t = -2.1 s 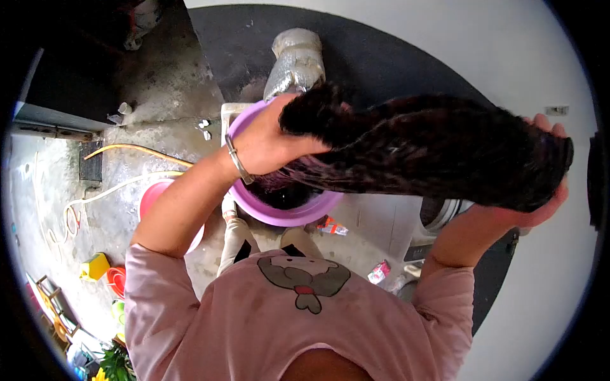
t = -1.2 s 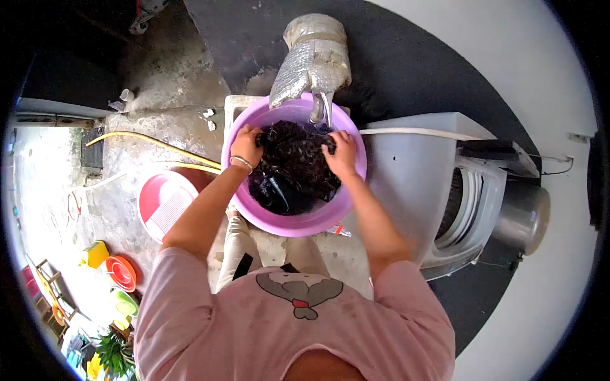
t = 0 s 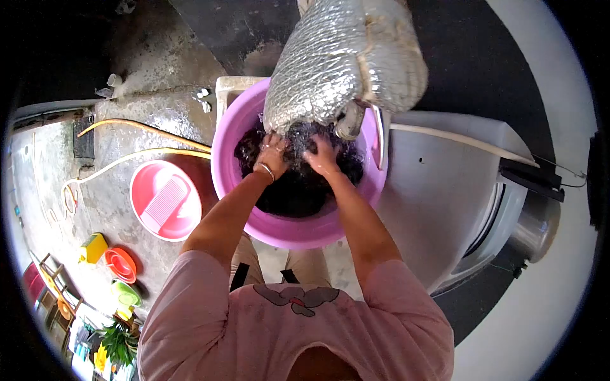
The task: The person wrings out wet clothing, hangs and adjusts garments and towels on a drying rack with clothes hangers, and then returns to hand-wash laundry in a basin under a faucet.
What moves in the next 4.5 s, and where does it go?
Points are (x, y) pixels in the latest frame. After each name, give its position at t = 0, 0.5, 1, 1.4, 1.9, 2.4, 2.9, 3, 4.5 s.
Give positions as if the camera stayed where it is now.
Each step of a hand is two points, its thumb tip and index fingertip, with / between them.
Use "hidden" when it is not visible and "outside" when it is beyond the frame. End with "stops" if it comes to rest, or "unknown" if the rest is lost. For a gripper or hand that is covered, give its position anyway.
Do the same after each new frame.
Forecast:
dark brown patterned garment: (297, 152) (312, 145) (313, 151) (298, 157) (316, 149) (310, 142) (299, 141) (300, 137) (309, 162)
left hand: (286, 161)/(285, 143) (331, 145)/(319, 119) (300, 125)/(291, 111) (277, 150)/(280, 135) (315, 168)/(311, 155) (349, 166)/(338, 154) (283, 153)/(285, 137) (278, 150)/(284, 138) (268, 143)/(256, 130)
right hand: (306, 154)/(311, 136) (324, 151)/(312, 144) (340, 134)/(340, 133) (319, 145)/(317, 131) (342, 130)/(329, 125) (334, 143)/(322, 138) (308, 153)/(314, 137) (309, 150)/(312, 138) (357, 175)/(355, 167)

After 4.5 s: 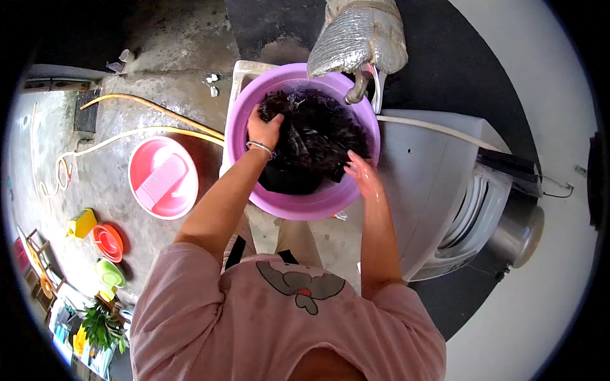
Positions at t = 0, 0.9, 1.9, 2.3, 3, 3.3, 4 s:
dark brown patterned garment: (315, 136) (312, 136) (315, 131) (308, 125) (390, 162) (433, 209) (328, 141)
left hand: (282, 117)/(272, 105) (297, 146)/(287, 135) (305, 127)/(288, 103) (290, 151)/(292, 139) (406, 204)/(399, 129) (386, 233)/(414, 161) (286, 146)/(280, 132)
right hand: (354, 151)/(352, 147) (300, 146)/(305, 142) (328, 145)/(335, 144) (301, 152)/(308, 133) (362, 162)/(374, 142) (501, 221)/(510, 213) (359, 146)/(375, 131)

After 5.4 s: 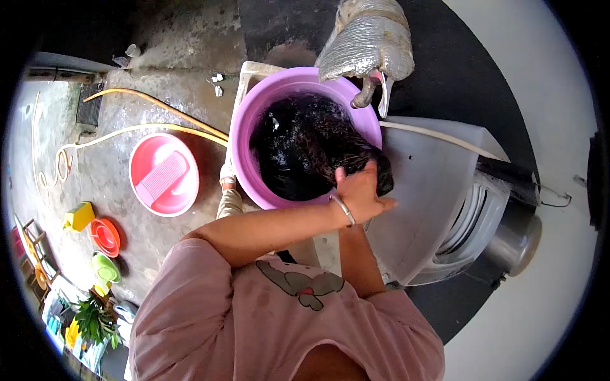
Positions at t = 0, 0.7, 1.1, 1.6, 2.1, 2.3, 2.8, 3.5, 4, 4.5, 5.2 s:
dark brown patterned garment: (343, 152) (330, 155) (332, 155) (330, 146) (309, 139) (305, 150) (328, 143) (327, 146) (308, 136) (306, 146) (331, 144)
left hand: (389, 197)/(368, 170) (295, 128)/(308, 131) (347, 189)/(349, 167) (335, 144)/(327, 142) (294, 151)/(304, 134) (288, 147)/(300, 136) (336, 149)/(333, 141) (328, 134)/(324, 130) (290, 142)/(298, 131) (298, 128)/(295, 127) (344, 145)/(333, 138)
right hand: (336, 173)/(338, 160) (368, 150)/(354, 140) (333, 138)/(312, 138) (333, 143)/(316, 141) (311, 149)/(323, 131) (311, 155)/(324, 139) (342, 135)/(321, 135) (333, 138)/(323, 137) (309, 147)/(323, 133) (317, 134)/(328, 134) (338, 138)/(325, 132)

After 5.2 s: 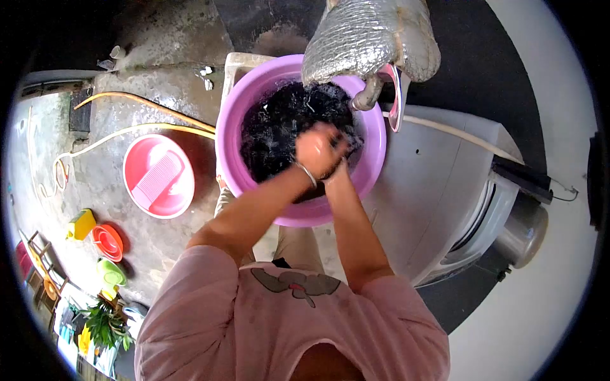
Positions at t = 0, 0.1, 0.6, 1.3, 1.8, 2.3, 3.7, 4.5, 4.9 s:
dark brown patterned garment: (329, 143) (318, 145) (300, 131) (325, 148) (325, 142) (299, 129) (317, 145) (302, 144) (336, 153)
left hand: (344, 144)/(330, 136) (320, 117)/(307, 113) (281, 143)/(291, 130) (359, 182)/(356, 173) (349, 152)/(335, 146) (285, 135)/(291, 125) (307, 114)/(304, 114) (286, 139)/(281, 131) (365, 201)/(363, 193)
right hand: (336, 135)/(321, 129) (333, 138)/(319, 135) (302, 143)/(311, 122) (340, 131)/(318, 128) (330, 142)/(313, 136) (303, 144)/(312, 124) (341, 141)/(327, 139) (317, 139)/(317, 129) (351, 132)/(330, 129)

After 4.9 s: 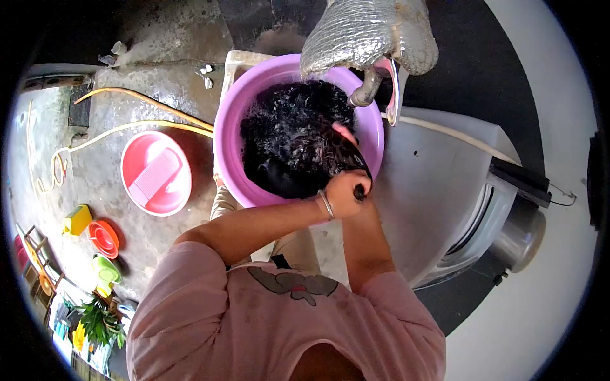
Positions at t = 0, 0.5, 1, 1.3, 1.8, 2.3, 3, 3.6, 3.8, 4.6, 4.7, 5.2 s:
dark brown patterned garment: (334, 152) (300, 134) (318, 135) (381, 171) (460, 227) (314, 130) (300, 133) (323, 150) (369, 175) (296, 150) (296, 149) (325, 166)
left hand: (362, 200)/(360, 193) (284, 144)/(288, 132) (324, 143)/(324, 132) (359, 210)/(360, 128) (397, 202)/(415, 171) (283, 149)/(279, 138) (288, 146)/(285, 135) (362, 199)/(398, 144) (369, 194)/(395, 152) (283, 139)/(281, 137) (282, 142)/(280, 137) (367, 220)/(381, 200)
right hand: (349, 132)/(329, 128) (304, 142)/(320, 119) (293, 158)/(317, 120) (419, 180)/(420, 152) (530, 301)/(547, 264) (334, 141)/(360, 118) (309, 140)/(314, 130) (353, 191)/(376, 156) (368, 200)/(386, 168) (298, 145)/(310, 133) (300, 143)/(314, 132) (345, 144)/(330, 136)

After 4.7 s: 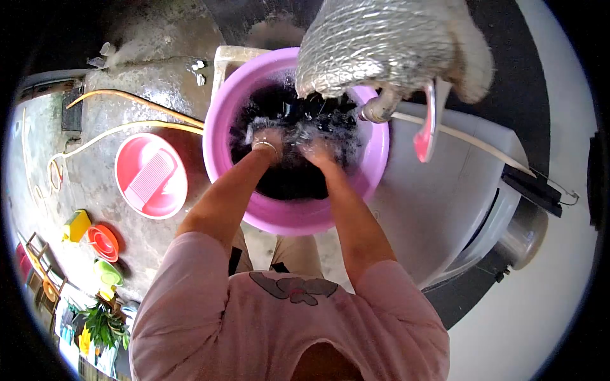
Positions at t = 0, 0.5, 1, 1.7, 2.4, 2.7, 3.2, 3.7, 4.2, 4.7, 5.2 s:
dark brown patterned garment: (294, 150) (327, 177) (300, 139) (301, 145) (315, 142) (301, 131) (318, 160) (338, 165) (294, 139) (302, 157) (340, 221)
left hand: (279, 144)/(277, 138) (373, 237)/(389, 217) (275, 141)/(272, 119) (294, 149)/(285, 123) (283, 135)/(277, 117) (273, 143)/(276, 134) (320, 175)/(318, 151) (322, 145)/(320, 132) (272, 142)/(279, 130) (284, 166)/(282, 144) (348, 300)/(378, 290)
right hand: (298, 144)/(313, 131) (348, 150)/(331, 141) (321, 142)/(345, 127) (306, 130)/(303, 130) (336, 150)/(347, 140) (296, 148)/(317, 130) (324, 139)/(309, 138) (353, 157)/(338, 147) (296, 149)/(316, 128) (318, 141)/(323, 134) (371, 171)/(331, 160)

